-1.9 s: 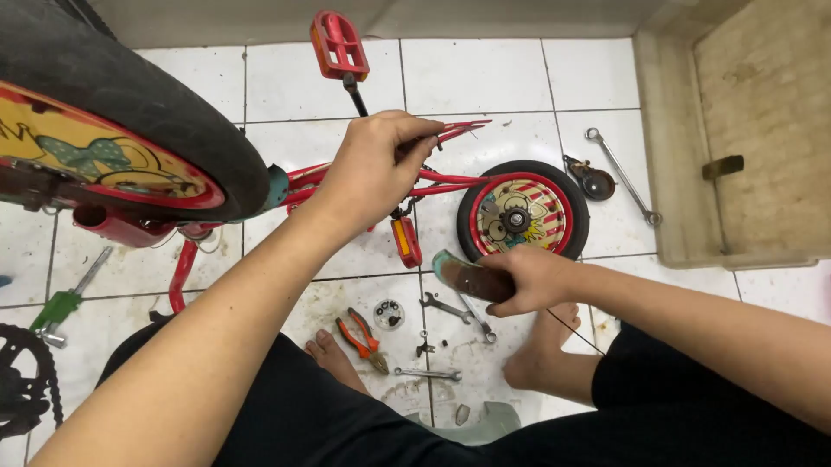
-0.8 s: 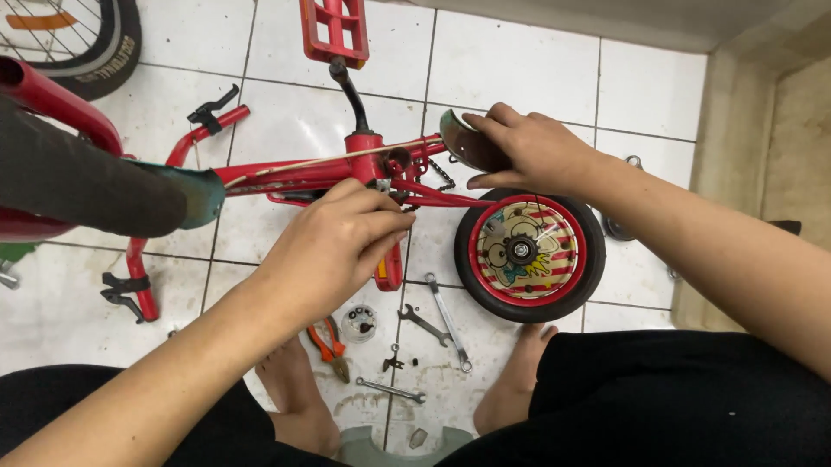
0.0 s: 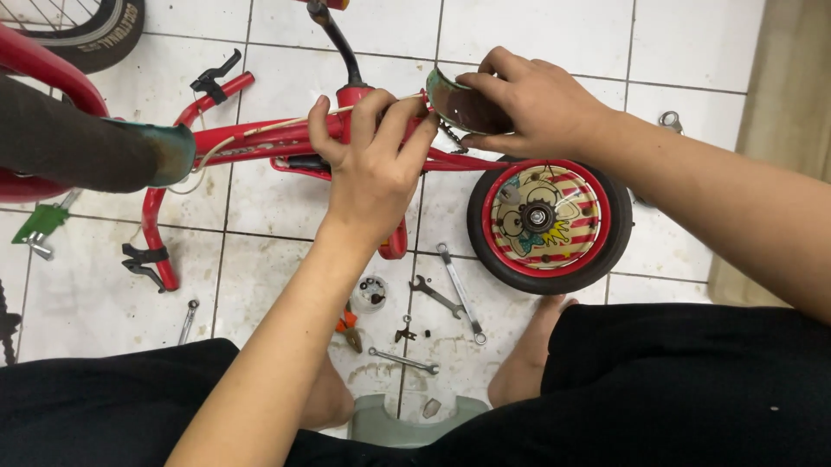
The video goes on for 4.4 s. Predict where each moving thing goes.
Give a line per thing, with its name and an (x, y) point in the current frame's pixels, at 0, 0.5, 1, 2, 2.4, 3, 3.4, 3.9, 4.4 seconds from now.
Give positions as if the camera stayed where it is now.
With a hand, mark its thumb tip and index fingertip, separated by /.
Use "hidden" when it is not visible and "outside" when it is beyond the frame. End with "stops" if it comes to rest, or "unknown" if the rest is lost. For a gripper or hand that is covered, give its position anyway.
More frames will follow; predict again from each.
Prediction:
rusty teal mudguard: (465, 105) (482, 90) (480, 96) (468, 108) (458, 107) (471, 102) (476, 86) (469, 98) (470, 81)
left hand: (419, 127)/(430, 113) (437, 107)/(441, 90) (440, 104)/(443, 90) (429, 136)/(429, 131) (425, 134)/(428, 131) (428, 128)/(433, 117) (423, 125)/(431, 120) (416, 124)/(426, 108) (422, 121)/(430, 108)
right hand: (474, 144)/(465, 77) (476, 142)/(473, 58) (473, 145)/(477, 68) (470, 144)/(476, 86) (464, 138)/(465, 75) (474, 131)/(465, 66) (483, 120)/(481, 87) (470, 130)/(450, 67) (448, 134)/(435, 86)

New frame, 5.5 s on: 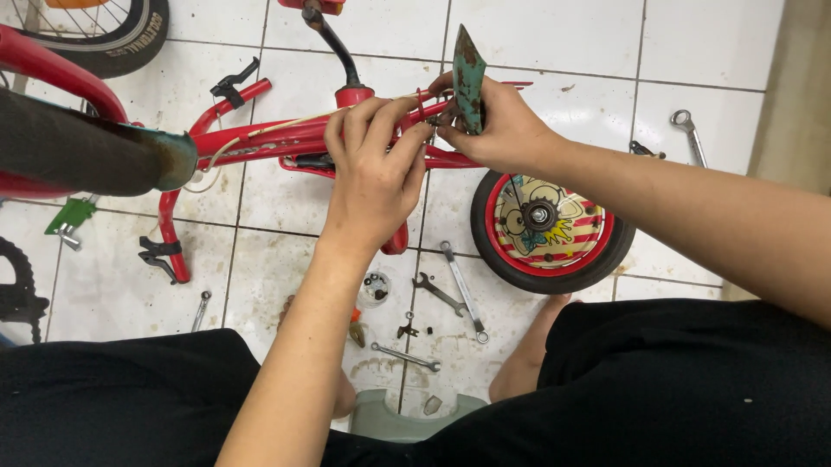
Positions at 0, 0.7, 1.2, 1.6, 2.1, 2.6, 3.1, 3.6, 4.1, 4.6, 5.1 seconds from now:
red children's bicycle: (283, 137) (282, 140) (287, 140) (287, 140) (287, 140) (292, 137) (289, 144) (270, 125) (254, 126) (262, 120) (237, 122)
rusty teal mudguard: (467, 83) (473, 81) (472, 82) (464, 82) (458, 79) (461, 78) (456, 70) (448, 66) (462, 64) (469, 70) (463, 72)
left hand: (418, 148)/(428, 128) (414, 154)/(419, 128) (434, 177)/(424, 157) (437, 168)/(421, 144) (433, 152)/(441, 143) (402, 175)/(378, 225) (317, 89)/(318, 144) (311, 56)/(304, 115) (319, 59)/(317, 108) (321, 68)/(315, 95) (338, 97)/(325, 93)
right hand: (445, 132)/(434, 95) (451, 135)/(437, 91) (450, 140)/(434, 93) (440, 148)/(421, 99) (455, 148)/(423, 95) (448, 127)/(427, 90) (444, 125)/(429, 103) (437, 136)/(427, 109) (444, 132)/(439, 115) (443, 133)/(430, 89) (439, 137)/(422, 91)

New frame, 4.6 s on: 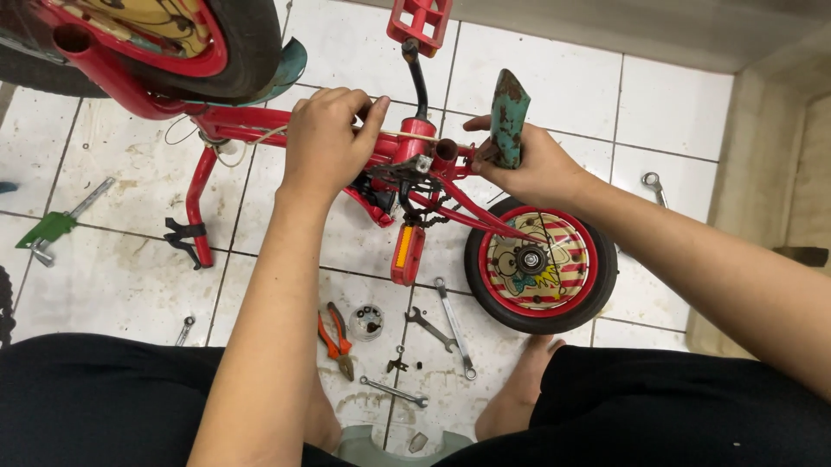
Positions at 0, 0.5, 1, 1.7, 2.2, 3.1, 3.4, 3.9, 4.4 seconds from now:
red children's bicycle: (325, 136) (311, 134) (322, 138) (323, 138) (329, 136) (328, 135) (332, 133) (349, 131) (348, 134)
rusty teal mudguard: (508, 119) (505, 120) (515, 122) (506, 131) (502, 135) (500, 142) (493, 146) (498, 149) (501, 152)
left hand: (382, 100)/(369, 122) (415, 124)/(406, 120) (470, 186)/(481, 159) (463, 188)/(473, 171) (463, 165)/(462, 156) (436, 167)/(436, 166) (444, 158)/(437, 154) (443, 146)/(445, 136) (435, 146)/(444, 143)
right hand: (480, 169)/(468, 131) (477, 172)/(464, 131) (483, 175)/(480, 111) (481, 185)/(471, 128) (477, 175)/(470, 129) (485, 184)/(483, 131) (497, 183)/(494, 124) (501, 182)/(503, 127) (502, 182)/(502, 124)

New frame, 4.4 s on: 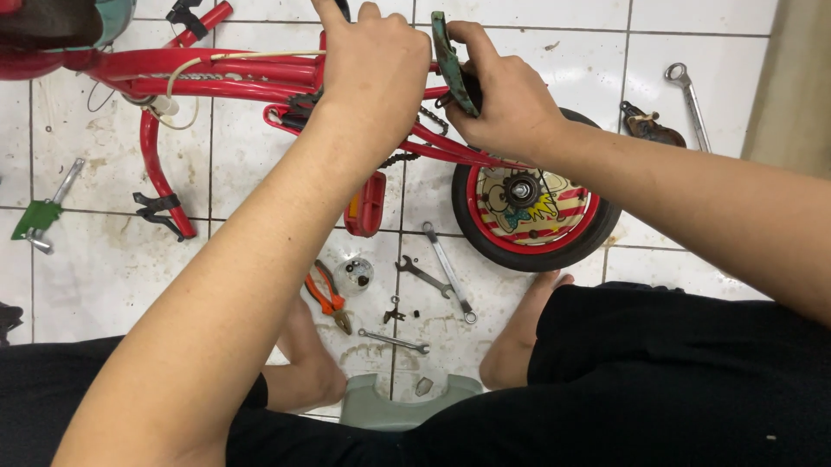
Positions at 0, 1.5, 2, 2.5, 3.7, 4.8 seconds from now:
left hand: (380, 74)/(391, 68) (399, 82)/(399, 79) (403, 98)/(400, 82) (408, 99)/(414, 53) (417, 126)/(417, 73) (418, 119)/(414, 65)
right hand: (464, 107)/(450, 29) (443, 108)/(458, 37) (428, 128)/(472, 55) (428, 132)/(461, 65) (414, 134)/(457, 26) (416, 138)/(464, 60)

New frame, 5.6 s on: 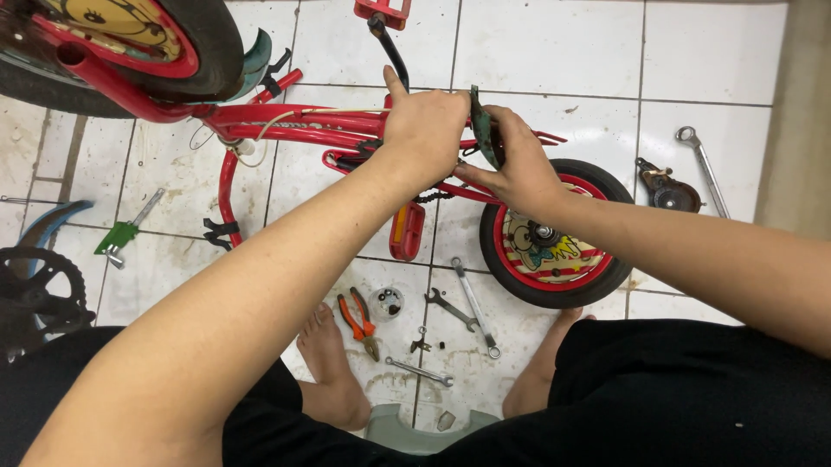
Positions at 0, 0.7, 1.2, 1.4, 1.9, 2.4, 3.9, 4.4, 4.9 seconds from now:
red children's bicycle: (314, 127) (317, 129) (316, 131) (318, 129) (317, 128) (280, 130) (284, 131) (280, 128) (275, 126)
rusty teal mudguard: (486, 131) (494, 165) (534, 123) (508, 128) (502, 152) (496, 157) (491, 158) stops
left hand: (447, 150)/(447, 120) (432, 134)/(440, 119) (429, 136)/(438, 122) (431, 133)/(440, 121) (430, 141)/(447, 138) (427, 132)/(436, 137) (508, 135)/(469, 107) (515, 135)/(470, 115) (519, 146)/(472, 108)
right hand: (459, 174)/(482, 111) (518, 165)/(494, 118) (558, 122)/(529, 108) (524, 125)/(516, 129) (504, 143)/(490, 143) (494, 151)/(489, 145) (503, 153)/(493, 153) (496, 145)/(495, 156) (501, 144)/(490, 144)

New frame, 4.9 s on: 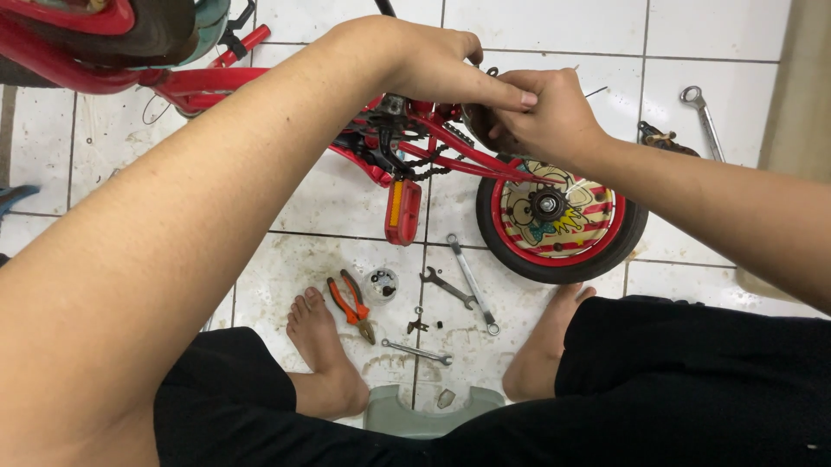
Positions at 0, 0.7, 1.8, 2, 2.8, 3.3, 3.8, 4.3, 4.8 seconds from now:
red children's bicycle: (231, 82) (229, 80) (244, 83) (244, 83) (251, 82) (258, 81) (246, 73) stops
rusty teal mudguard: (480, 123) (480, 112) (479, 120) (480, 117) (470, 104) (487, 123) stops
silver ring wrench: (473, 284) (473, 284) (473, 284) (473, 284) (473, 284) (473, 284) (473, 284) (453, 275) (460, 277)
left hand: (522, 104)/(465, 62) (462, 142)/(464, 82) (455, 119)/(449, 86) (455, 117)/(453, 82) (458, 112)/(454, 76) (459, 107)/(453, 71) (459, 101)/(447, 70) (458, 105)/(447, 69) (463, 106)/(451, 70)
right hand: (498, 104)/(486, 104) (487, 103)/(490, 92) (530, 160)/(499, 146) (520, 145)/(490, 135) (505, 155)/(463, 125) (543, 261)/(516, 252) (462, 314)/(458, 304) (443, 270)/(440, 263) (444, 267)/(446, 262)

